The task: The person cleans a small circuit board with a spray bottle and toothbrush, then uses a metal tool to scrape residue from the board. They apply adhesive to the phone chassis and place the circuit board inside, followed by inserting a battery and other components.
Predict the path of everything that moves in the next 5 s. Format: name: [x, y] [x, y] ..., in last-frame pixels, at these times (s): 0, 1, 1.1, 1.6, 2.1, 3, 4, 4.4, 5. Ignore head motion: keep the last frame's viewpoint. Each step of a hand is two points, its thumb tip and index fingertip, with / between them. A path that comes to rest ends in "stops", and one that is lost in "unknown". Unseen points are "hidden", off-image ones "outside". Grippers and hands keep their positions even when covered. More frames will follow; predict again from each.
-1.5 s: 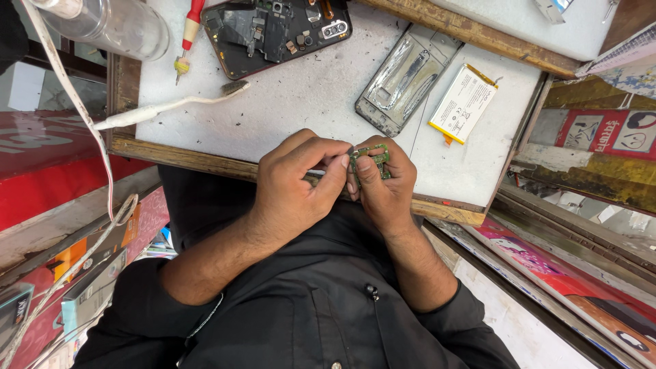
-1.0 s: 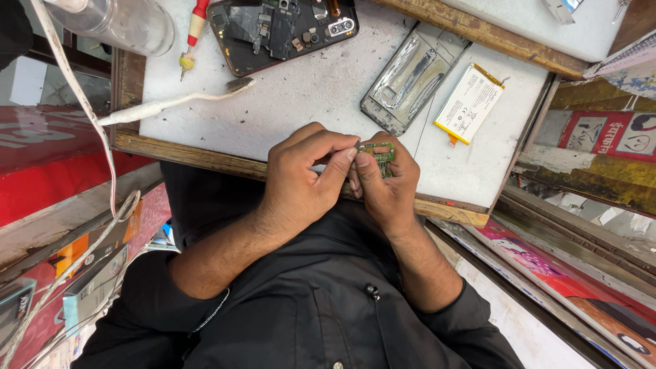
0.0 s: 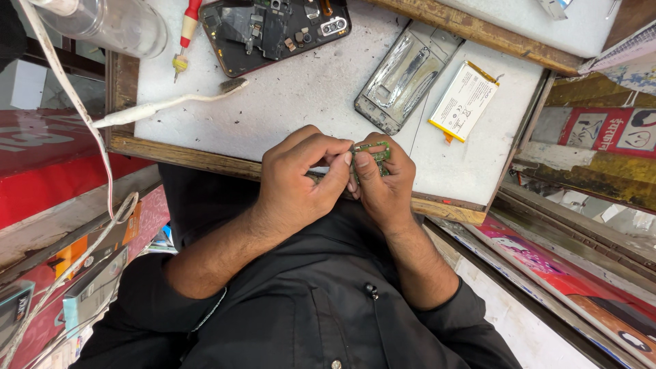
small green circuit board: [372, 158] [373, 157] [373, 157] [368, 163] [366, 167] [368, 164] [363, 167] [358, 161] [351, 153]
small metal scraper blade: [328, 167] [329, 164] [329, 164] [322, 169] [328, 173] [330, 154] [332, 155] [313, 140] [307, 121]
left hand: [346, 156]/[348, 146] [349, 153]/[350, 146] [347, 152]/[349, 146] [341, 157]/[342, 146] [341, 167]/[346, 151] [344, 161]/[345, 152] [329, 159]/[335, 148] [316, 144]/[324, 122] [307, 132]/[307, 97]
right hand: [361, 156]/[355, 158] [360, 154]/[355, 159] [360, 154]/[355, 158] [360, 166]/[351, 164] [355, 171]/[349, 166] [353, 159]/[350, 166] [374, 158]/[360, 149] [359, 153]/[362, 138] [351, 148]/[349, 126]

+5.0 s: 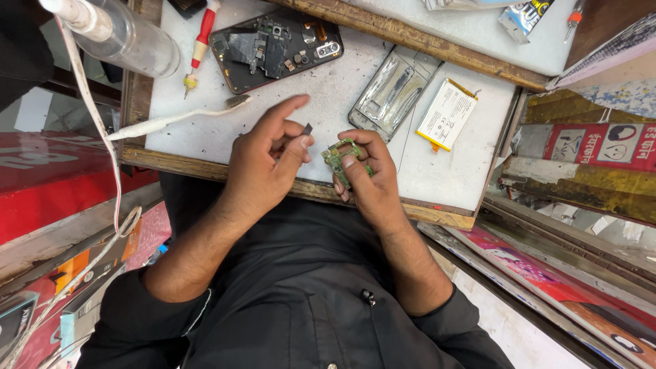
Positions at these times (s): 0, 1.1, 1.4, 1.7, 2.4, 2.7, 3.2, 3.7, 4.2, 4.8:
small green circuit board: [345, 162] [320, 132] [330, 138] [330, 138] [334, 139] [335, 137] [335, 140] [329, 140] [323, 141] [323, 138]
small metal scraper blade: [304, 133] [298, 140] [297, 141] [297, 131] [298, 129] outside hidden hidden hidden hidden
clear spray bottle: [121, 38] [121, 38] [121, 38] [121, 38] [121, 38] [121, 38] [121, 38] [121, 38] [121, 38] [120, 12]
left hand: [305, 143]/[304, 111] [283, 140]/[285, 134] [302, 143]/[299, 135] [301, 138]/[297, 134] [302, 138]/[298, 133] [243, 6]/[228, 9] [319, 143]/[315, 121] [331, 342]/[344, 332] [315, 139]/[313, 120] [162, 31]/outside
right hand: [345, 158]/[343, 138] [326, 144]/[325, 111] [334, 147]/[344, 108] [339, 148]/[349, 104] [337, 151]/[344, 115] [338, 147]/[344, 111] [355, 134]/[346, 110] [322, 161]/[322, 154] [300, 205]/[296, 199] [468, 155]/[458, 151]

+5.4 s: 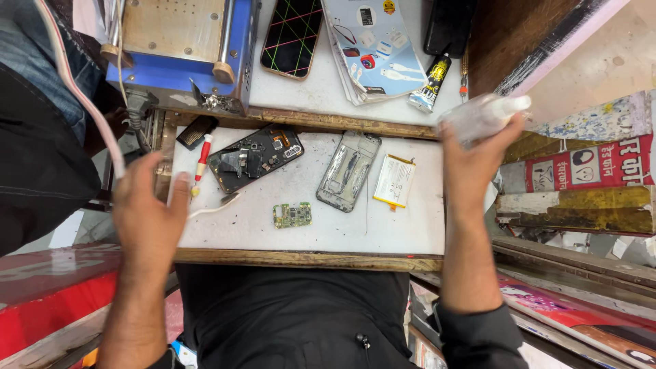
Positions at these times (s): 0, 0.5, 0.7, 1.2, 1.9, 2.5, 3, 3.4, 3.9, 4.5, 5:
small green circuit board: [292, 214] [292, 214] [292, 214] [292, 214] [292, 214] [292, 214] [306, 206] [263, 188] stops
clear spray bottle: [480, 118] [474, 90] stops
grey metal phone chassis: [348, 171] [348, 171] [348, 171] [348, 171] [348, 171] [348, 171] [348, 171] [356, 162] [333, 172] [330, 216] [337, 218]
white-lined wooden drawer: [305, 193] [306, 187] [304, 188] [315, 177] [300, 183] stops
left hand: [186, 174]/[160, 151] [150, 144]/[151, 156] [136, 137]/[143, 156] [158, 143]/[134, 150] [145, 128]/[142, 141] [142, 146]/[157, 156] [300, 220]/[299, 191] [344, 205]/[337, 173] [301, 204]/[316, 183] [269, 218]/[303, 210] [275, 226]/[306, 218]
right hand: [444, 124]/[516, 102] [454, 112]/[524, 86] [480, 133]/[535, 108] [463, 213]/[464, 197] [445, 218]/[451, 199] [445, 223]/[450, 200] [425, 220]/[430, 198] [392, 202]/[392, 185] [366, 213]/[369, 192] [382, 203]/[381, 176] [394, 206]/[388, 179]

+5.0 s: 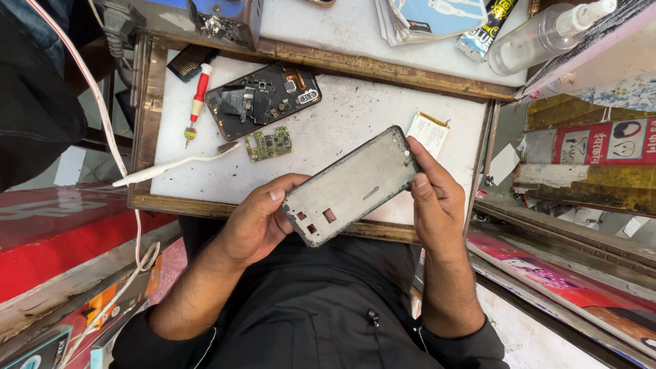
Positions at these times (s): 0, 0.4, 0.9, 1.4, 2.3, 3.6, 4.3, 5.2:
grey metal phone chassis: [350, 186] [351, 184] [334, 174] [353, 153] [333, 153] stops
black and yellow glue tube: [488, 27] [488, 27] [488, 27] [488, 27] [488, 27] [331, 183] [322, 213] [330, 194]
small black pointed cap: hidden hidden hidden hidden hidden hidden [369, 213] [399, 200]
left hand: [279, 188]/[315, 182] [284, 190]/[318, 184] [292, 189]/[295, 174] [337, 205]/[338, 189] [290, 192]/[288, 185] [323, 231]/[320, 181] [307, 225]/[303, 205] [310, 200]/[315, 184]
right hand: [417, 176]/[413, 144] [411, 172]/[413, 140] [414, 160]/[413, 147] [415, 176]/[416, 167] [382, 142]/[390, 142] [334, 227]/[333, 222] [366, 214]/[365, 203] [389, 201]/[384, 191]

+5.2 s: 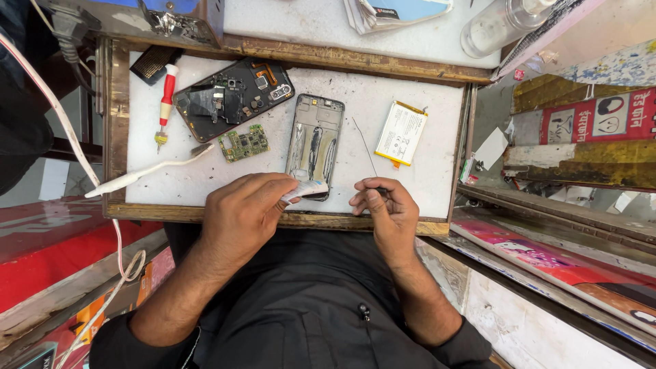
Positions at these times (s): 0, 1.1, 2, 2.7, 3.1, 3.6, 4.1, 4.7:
black and yellow glue tube: [305, 190] [347, 165] [352, 117] [337, 104] [305, 192] stops
small black pointed cap: [381, 192] [344, 217] [334, 216] [361, 194] [377, 181] [365, 183] stops
left hand: [289, 198]/[291, 180] [339, 152]/[341, 143] [347, 92]/[349, 84] [322, 98]/[318, 81] [287, 191]/[294, 184] stops
right hand: [371, 193]/[366, 184] [335, 208]/[326, 193] [325, 209]/[317, 193] [355, 198]/[347, 181] [390, 177]/[378, 177] [382, 178]/[369, 177] [379, 176]/[369, 176] [378, 175]/[368, 174]

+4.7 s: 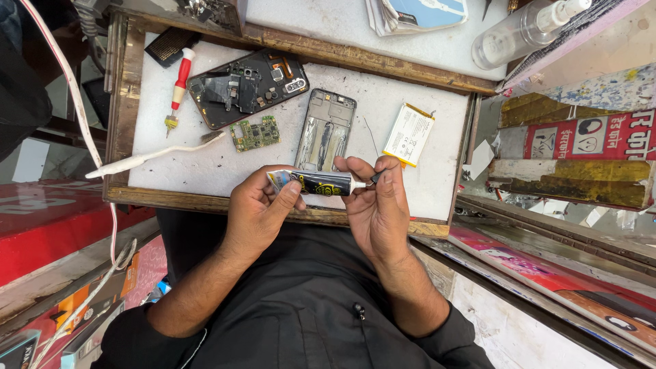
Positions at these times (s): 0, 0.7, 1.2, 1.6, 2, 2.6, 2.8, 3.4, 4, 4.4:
black and yellow glue tube: [314, 183] [316, 191] [319, 207] [313, 203] [328, 181] outside outside outside outside hidden
small black pointed cap: [377, 177] [370, 183] [367, 209] [368, 205] [391, 135] [429, 17] stops
thin antenna wire: [373, 140] [373, 140] [373, 140] [373, 140] [373, 140] [373, 140] [370, 130] [362, 163] [352, 167] [345, 189]
left hand: [296, 187]/[299, 175] [298, 200]/[302, 190] [304, 213]/[306, 195] [297, 208]/[300, 190] [289, 197]/[286, 157] [286, 195]/[293, 184] [298, 192]/[305, 183] [322, 206]/[321, 192] [335, 214]/[337, 220] [312, 205]/[313, 190]
right hand: [391, 172]/[380, 171] [378, 187]/[375, 175] [378, 201]/[359, 208] [371, 207]/[360, 208] [394, 175]/[377, 190] [398, 132]/[404, 126] [370, 140]/[380, 136] [375, 139]/[374, 145] [363, 163]/[347, 159] [347, 172]/[342, 175]

